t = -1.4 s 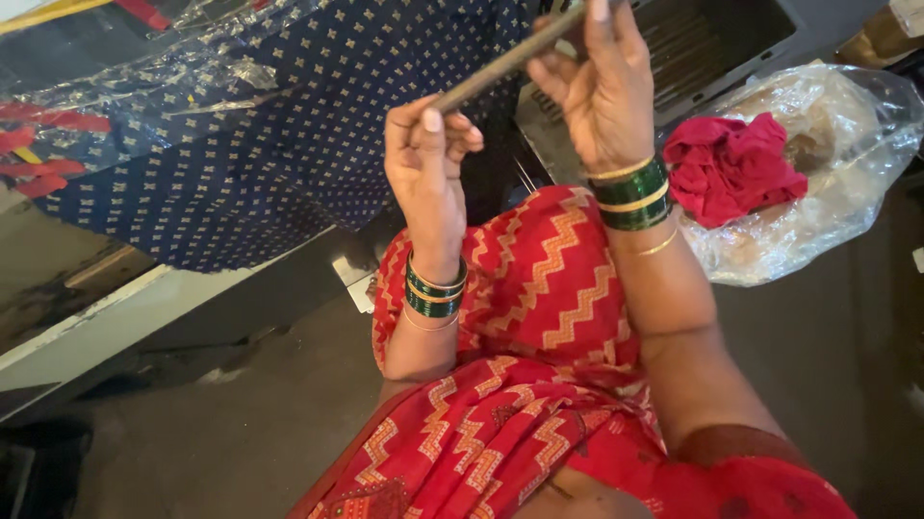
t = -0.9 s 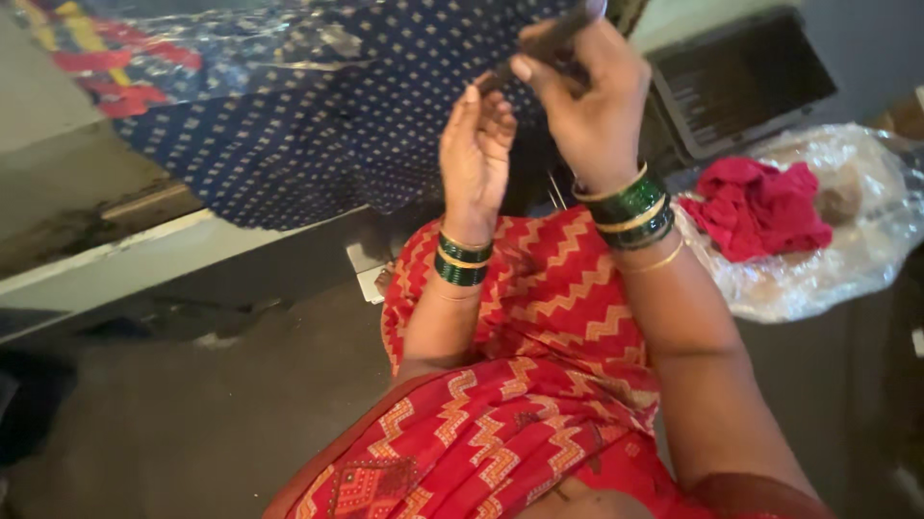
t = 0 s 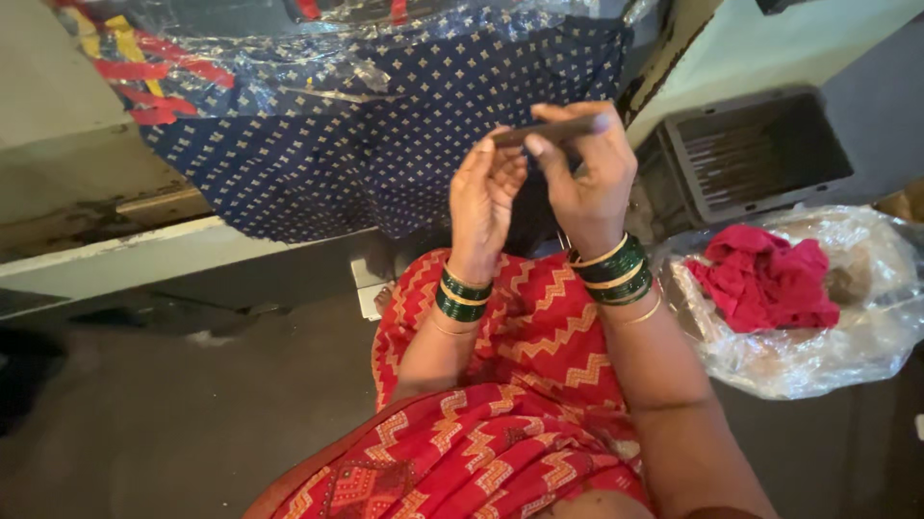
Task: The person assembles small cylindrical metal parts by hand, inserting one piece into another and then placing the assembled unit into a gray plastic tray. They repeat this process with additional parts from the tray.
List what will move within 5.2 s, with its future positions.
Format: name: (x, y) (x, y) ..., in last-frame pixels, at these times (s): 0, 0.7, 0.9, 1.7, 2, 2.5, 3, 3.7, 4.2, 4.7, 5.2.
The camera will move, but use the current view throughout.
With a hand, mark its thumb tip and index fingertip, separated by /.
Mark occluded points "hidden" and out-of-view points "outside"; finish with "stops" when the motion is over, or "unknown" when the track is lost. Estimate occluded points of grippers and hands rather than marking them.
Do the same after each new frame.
dark cylindrical metal rod: (549, 133) (564, 132) (562, 132) (583, 128) (578, 125) (581, 127) (595, 114) (592, 54) (589, 9) hidden hidden
left hand: (482, 145)/(501, 129) (542, 194)/(543, 148) (535, 186)/(535, 158) (516, 183)/(526, 169) (508, 176)/(520, 164) (517, 187)/(526, 167) (503, 167)/(507, 138) (594, 158)/(602, 139) (653, 250)/(674, 225) (634, 244)/(650, 217) (649, 250)/(660, 219)
right hand: (534, 137)/(545, 113) (587, 98)/(552, 116) (585, 102)/(551, 118) (612, 104)/(580, 117) (605, 101)/(577, 116) (606, 103)/(576, 116) (623, 101)/(597, 112) (607, 21)/(616, 39) (581, 9)/outside (568, 20)/(584, 9) (595, 28)/(600, 51)

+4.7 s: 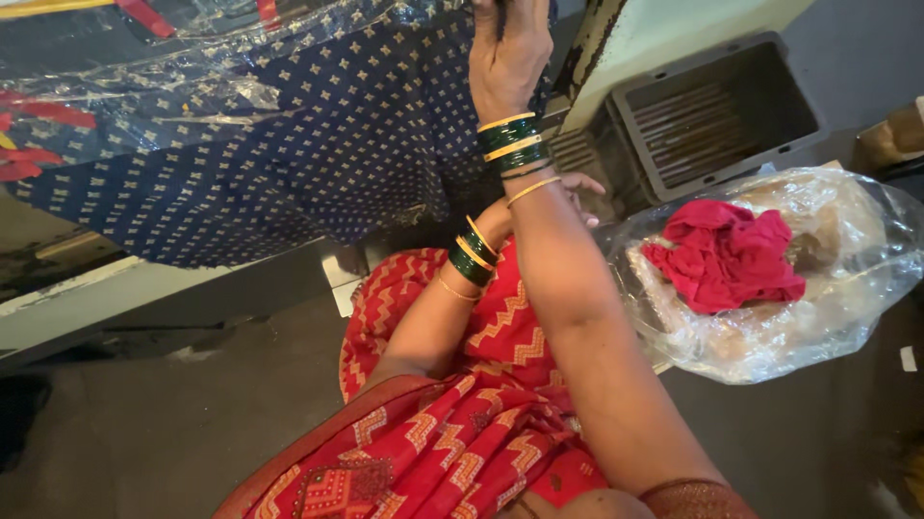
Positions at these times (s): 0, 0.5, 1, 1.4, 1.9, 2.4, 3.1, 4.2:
left hand: (593, 225)/(608, 194) (609, 230)/(618, 195) (610, 221)/(612, 195) (607, 218)/(611, 196) stops
right hand: outside outside/(533, 18) outside/(523, 16) (494, 2)/(505, 19) (483, 3)/(493, 24) (486, 1)/(489, 28) (484, 2)/(485, 16) (460, 6)/(478, 23)

